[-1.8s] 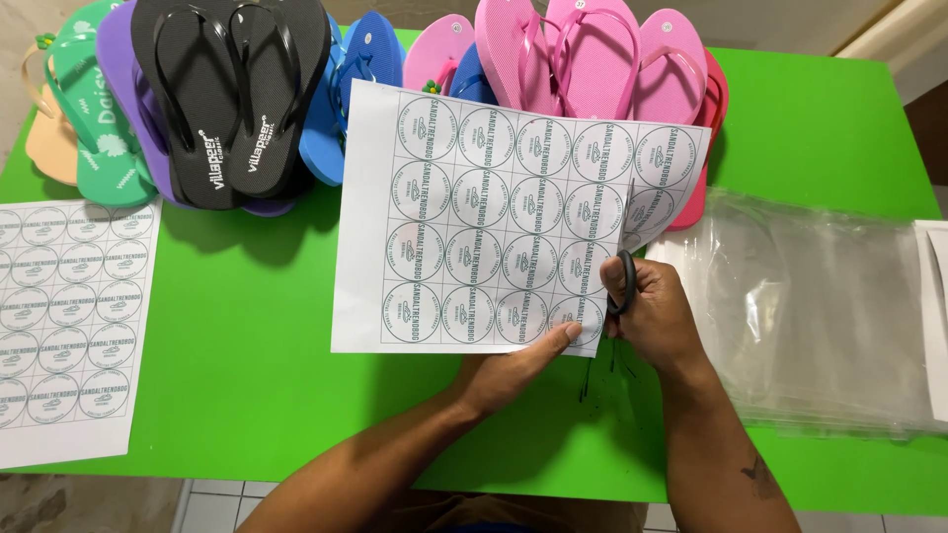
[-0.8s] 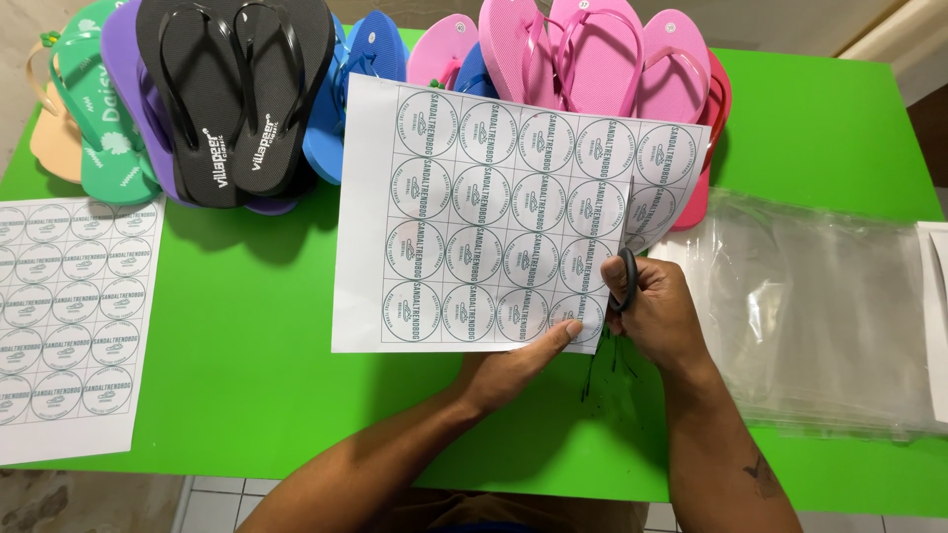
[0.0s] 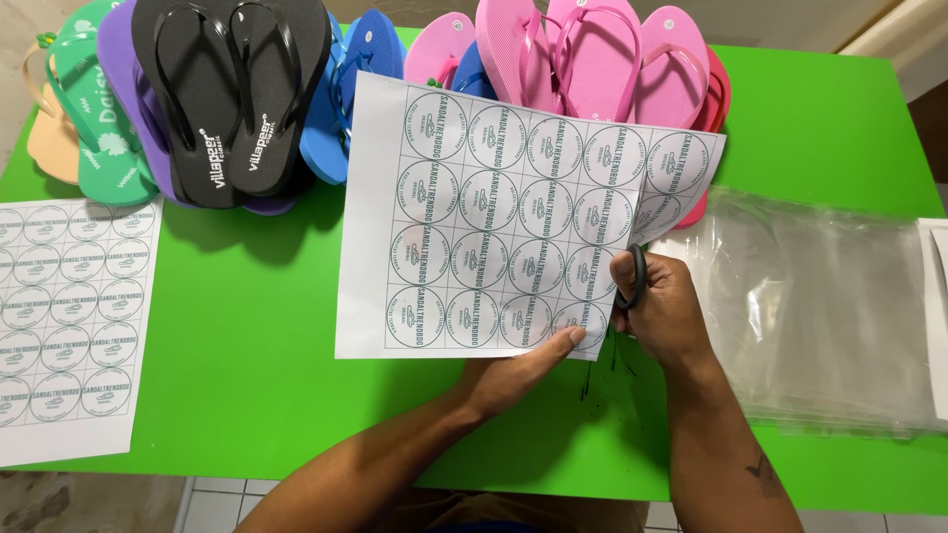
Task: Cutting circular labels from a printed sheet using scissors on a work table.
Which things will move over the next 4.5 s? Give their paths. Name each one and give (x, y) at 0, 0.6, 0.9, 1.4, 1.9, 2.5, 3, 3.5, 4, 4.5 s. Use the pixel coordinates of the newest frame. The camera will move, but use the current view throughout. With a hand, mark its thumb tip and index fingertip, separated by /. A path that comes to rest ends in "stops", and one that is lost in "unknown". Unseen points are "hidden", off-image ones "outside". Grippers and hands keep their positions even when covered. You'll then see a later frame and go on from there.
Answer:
black-handled scissors: (635, 271) (634, 270) (634, 270) (643, 265) (644, 264) (645, 259) (653, 259) (652, 260) (657, 258) (660, 257)
printed sheet of circular labels: (495, 225) (493, 225) (492, 225) (501, 228) (500, 227) (502, 228) (508, 231) stops
left hand: (572, 354)/(567, 335) (576, 350)/(569, 332) (574, 350)/(569, 334) (583, 357)/(575, 341) (599, 350)/(579, 334) (600, 336)/(582, 319) (586, 340)/(584, 324) (597, 354)/(586, 341) (580, 350)/(578, 322) (570, 380)/(579, 341)
right hand: (612, 246)/(616, 303) (610, 246)/(616, 304) (609, 245)/(617, 305) (621, 242)/(625, 302) (624, 241)/(624, 300) (624, 240)/(625, 297) (633, 237)/(634, 292) (630, 239)/(634, 293) (638, 238)/(640, 292) (640, 237)/(642, 293)

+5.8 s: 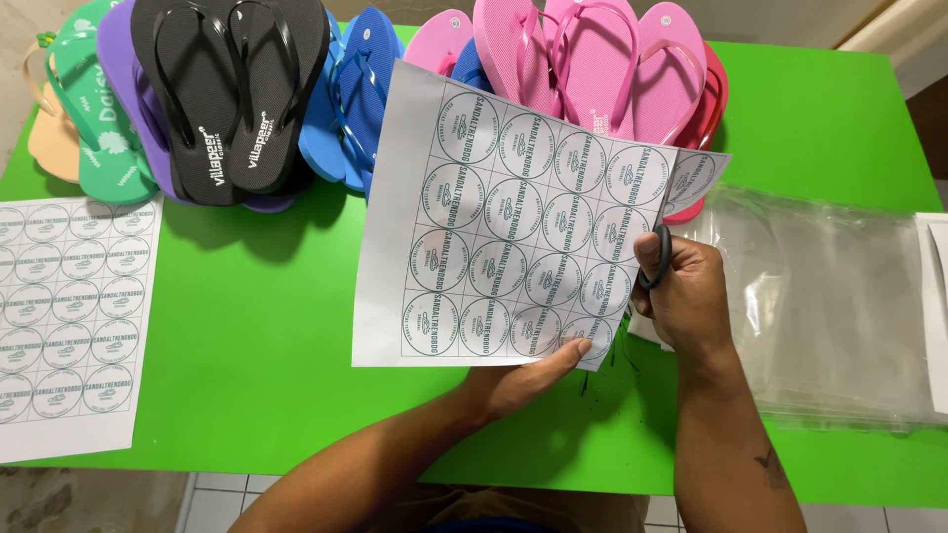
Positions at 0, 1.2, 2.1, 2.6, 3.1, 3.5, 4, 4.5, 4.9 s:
black-handled scissors: (662, 246) (692, 221) (721, 223) (670, 249) (646, 247) (646, 249) (548, 306) stops
printed sheet of circular labels: (517, 230) (298, 244) (293, 259) stops
strip of circular labels: hidden (624, 217) (655, 178) (560, 242) (473, 259) (488, 267) (423, 246) (448, 253) (449, 254)
left hand: (579, 368)/(582, 314) (410, 244)/(454, 239) (520, 267)/(520, 257) (565, 292)/(557, 284) (537, 276)/(532, 269) (546, 274)/(541, 278) (483, 246)/(484, 237) (513, 253)/(510, 243) (513, 252)/(510, 242)
right hand: (642, 229)/(645, 285) (642, 217)/(679, 219) (649, 215)/(708, 220) (593, 263)/(641, 238) (581, 268)/(620, 239) (587, 266)/(617, 243) (538, 313)/(530, 344) (530, 308)/(532, 349) (530, 308)/(533, 350)

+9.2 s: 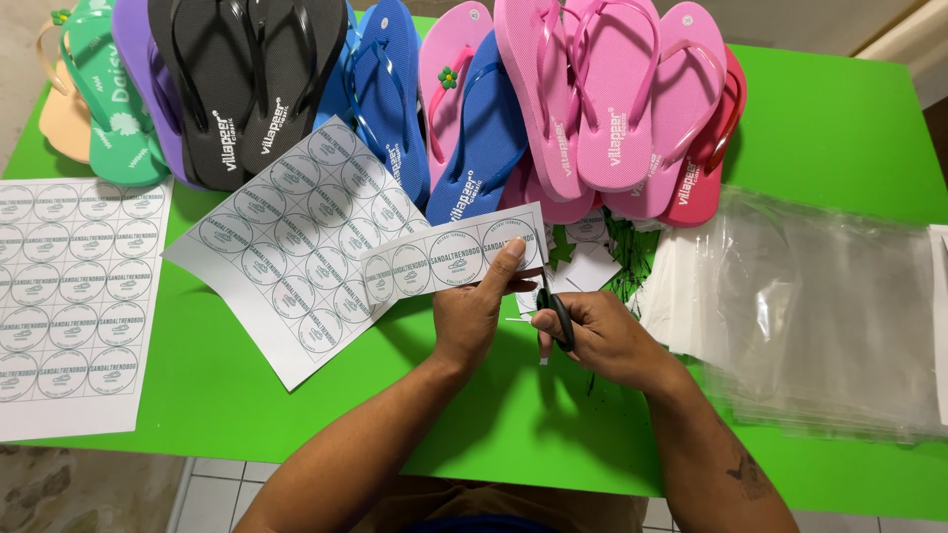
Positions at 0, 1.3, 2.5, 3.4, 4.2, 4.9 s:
black-handled scissors: (550, 299) (559, 294) (565, 291) (615, 256) (658, 252) (636, 258)
strip of circular labels: (455, 253) (465, 259) (473, 261) (476, 261) (496, 238) (474, 226)
left hand: (524, 248)/(519, 242) (534, 258)/(524, 253) (548, 262)/(535, 261) (556, 260)/(542, 263) (533, 252)/(530, 263) (516, 233)/(510, 237)
right hand: (532, 306)/(544, 345) (540, 301)/(552, 343) (546, 293)/(553, 333) (606, 244)/(566, 283) (581, 261)/(618, 235) (632, 248)/(591, 251)

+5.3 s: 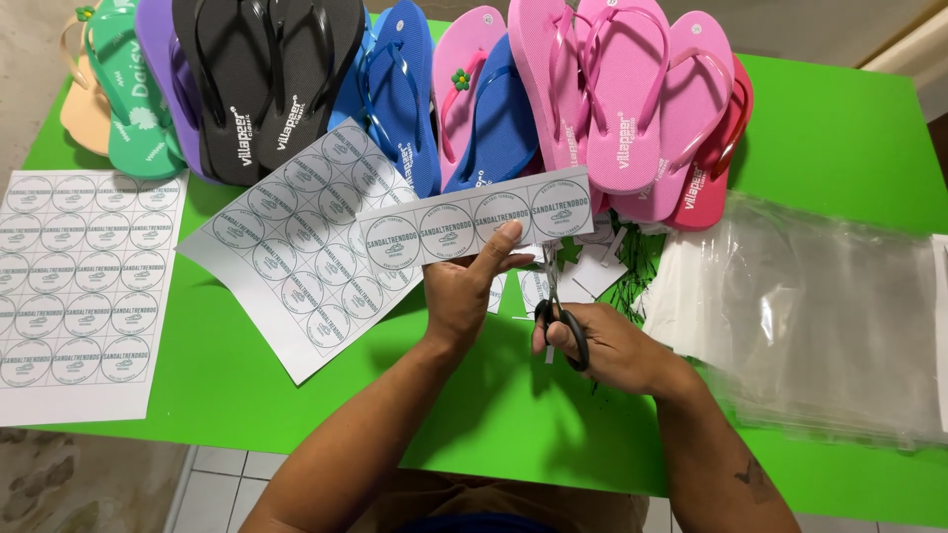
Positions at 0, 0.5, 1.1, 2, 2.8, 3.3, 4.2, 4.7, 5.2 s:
strip of circular labels: (478, 221) (494, 235) (496, 236) (493, 234) (489, 233) (487, 237) (491, 241) (492, 246) (495, 249)
left hand: (518, 227)/(504, 214) (540, 245)/(536, 246) (540, 244)/(536, 241) (539, 242)/(534, 237) (537, 240)/(534, 238) (532, 240)/(533, 241) (536, 240)/(535, 239) (538, 237)/(536, 230) (543, 239)/(539, 232)

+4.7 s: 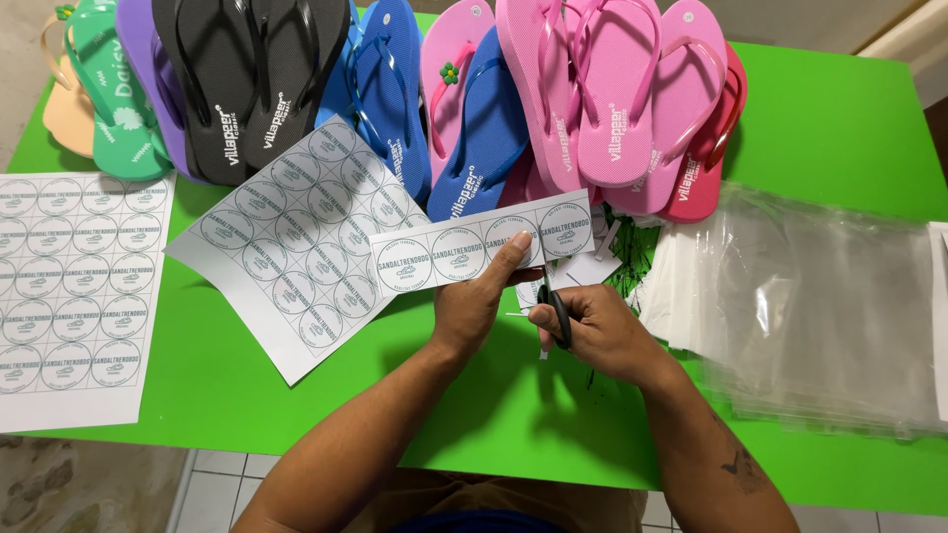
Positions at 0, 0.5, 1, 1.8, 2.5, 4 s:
black-handled scissors: (550, 295) (552, 296) (551, 293) (552, 293) (552, 291) (636, 257)
strip of circular labels: (483, 243) (485, 245) (484, 245) (487, 251) (487, 251) (461, 234)
right hand: (525, 305)/(539, 343) (529, 303)/(544, 341) (528, 305)/(544, 343) (529, 303)/(543, 340) (530, 303)/(549, 342) (571, 259)/(610, 237)

